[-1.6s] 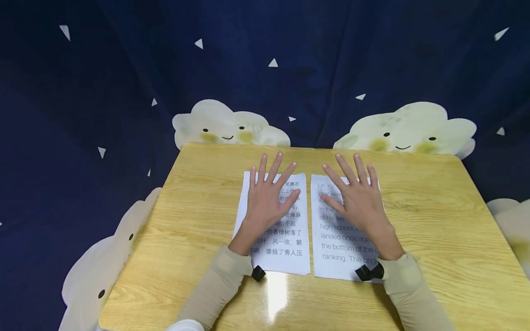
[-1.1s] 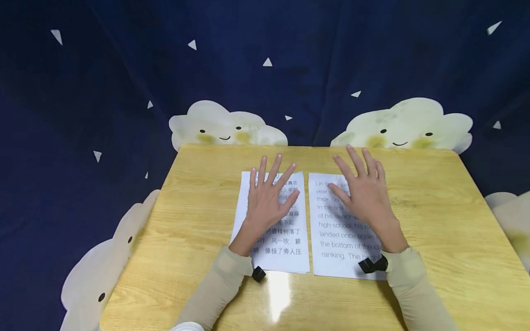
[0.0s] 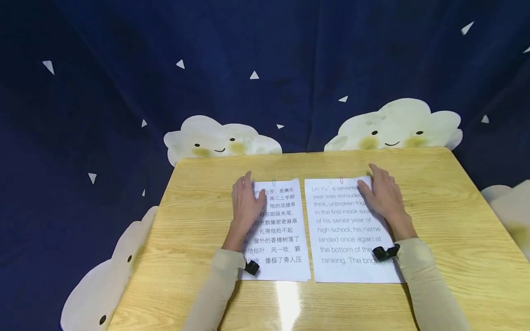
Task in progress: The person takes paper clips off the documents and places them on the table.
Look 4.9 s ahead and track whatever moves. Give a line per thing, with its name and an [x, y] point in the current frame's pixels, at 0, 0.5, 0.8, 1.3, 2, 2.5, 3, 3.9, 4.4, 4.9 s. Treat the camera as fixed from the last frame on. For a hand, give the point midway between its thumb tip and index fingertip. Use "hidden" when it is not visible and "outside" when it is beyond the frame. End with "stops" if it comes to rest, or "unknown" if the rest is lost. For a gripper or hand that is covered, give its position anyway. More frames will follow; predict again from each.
document with Chinese text: [272, 228] [270, 231] [270, 229] [267, 230] [273, 231] [284, 237] [293, 245] [298, 246] stops
green paper clip: [274, 183] [276, 183] [273, 184] [274, 180] [282, 178] [297, 182] [313, 188] [317, 191] stops
left hand: [261, 181] [251, 185] [252, 186] [252, 183] [258, 179] [272, 182] [285, 188] [290, 189] stops
right hand: [368, 172] [370, 169] [367, 166] [352, 170] [335, 181] [325, 185] [320, 189] stops

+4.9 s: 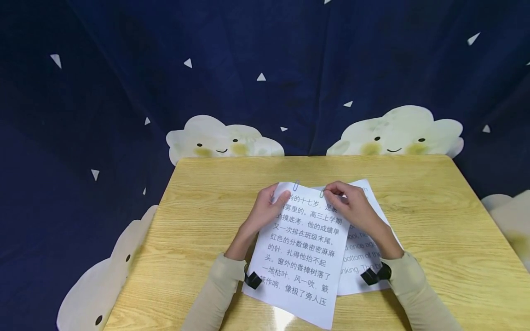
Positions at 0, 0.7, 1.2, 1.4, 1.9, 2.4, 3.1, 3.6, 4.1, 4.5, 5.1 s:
document with Chinese text: [303, 249] [301, 249] [301, 249] [303, 249] [308, 249] [308, 248] [310, 249] [309, 249] [309, 249] [311, 249] [314, 250]
right hand: [326, 193] [326, 194] [328, 193] [330, 193] [333, 192] [334, 192] stops

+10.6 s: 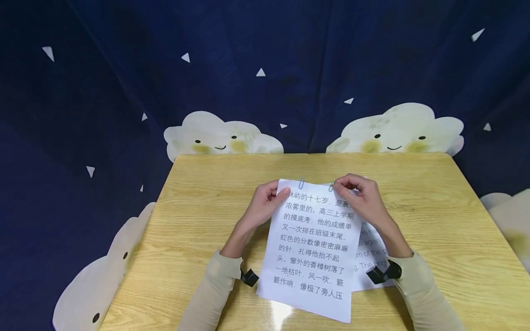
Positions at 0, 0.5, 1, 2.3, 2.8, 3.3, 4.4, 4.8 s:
green paper clip: [331, 188] [331, 187] [331, 187] [337, 184] [340, 182] [341, 183] [350, 179] [353, 178]
right hand: [336, 187] [337, 186] [337, 187] [342, 184] [345, 183] [347, 183] [354, 179] [356, 178]

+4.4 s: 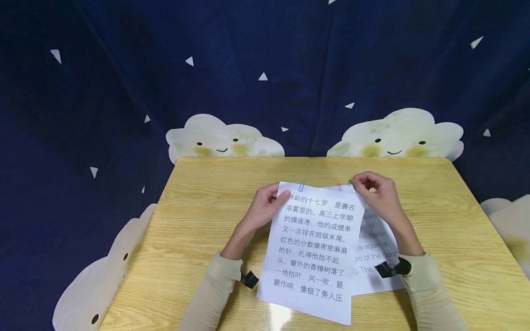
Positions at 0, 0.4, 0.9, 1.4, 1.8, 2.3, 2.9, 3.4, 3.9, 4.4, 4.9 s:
green paper clip: [350, 182] [353, 181] [357, 180] [360, 179] [363, 179] [367, 177] [372, 175] [375, 175] [377, 177] [378, 179] [379, 180]
right hand: [354, 182] [357, 181] [363, 180] [364, 180] [368, 179] [372, 176] [376, 174] [379, 174] [381, 177] [382, 179] [383, 181]

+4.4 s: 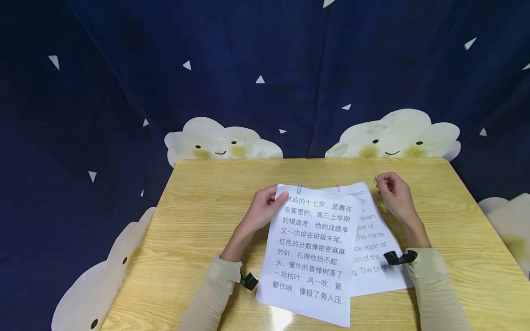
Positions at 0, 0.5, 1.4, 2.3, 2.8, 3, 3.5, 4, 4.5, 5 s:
green paper clip: [375, 179] [376, 181] [379, 186] stops
right hand: [380, 180] [380, 181] [384, 184] [386, 188] stops

